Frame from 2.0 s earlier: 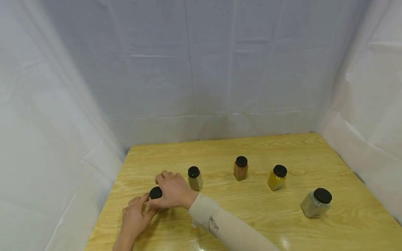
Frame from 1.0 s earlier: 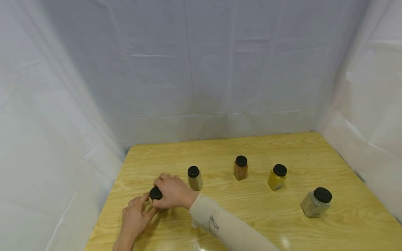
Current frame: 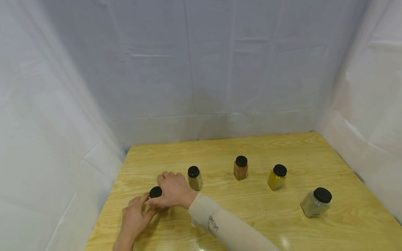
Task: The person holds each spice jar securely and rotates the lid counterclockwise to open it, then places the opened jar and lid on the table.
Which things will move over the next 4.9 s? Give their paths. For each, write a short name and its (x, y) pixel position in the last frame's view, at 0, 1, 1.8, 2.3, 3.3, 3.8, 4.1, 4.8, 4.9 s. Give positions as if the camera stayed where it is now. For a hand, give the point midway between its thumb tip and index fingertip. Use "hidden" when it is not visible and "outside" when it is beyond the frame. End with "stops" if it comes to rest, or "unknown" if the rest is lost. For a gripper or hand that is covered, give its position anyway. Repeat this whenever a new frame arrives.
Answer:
black jar lid with white liner: (156, 192) (158, 194) (164, 208) (166, 222) (168, 234) stops
left hand: (152, 197) (153, 197) (152, 197) (154, 197) (154, 196) (155, 196) (159, 184) (187, 174) (187, 174)
right hand: (151, 191) (153, 192) (158, 206) (160, 219) (162, 231) (163, 230) (169, 202) (186, 169) (187, 169)

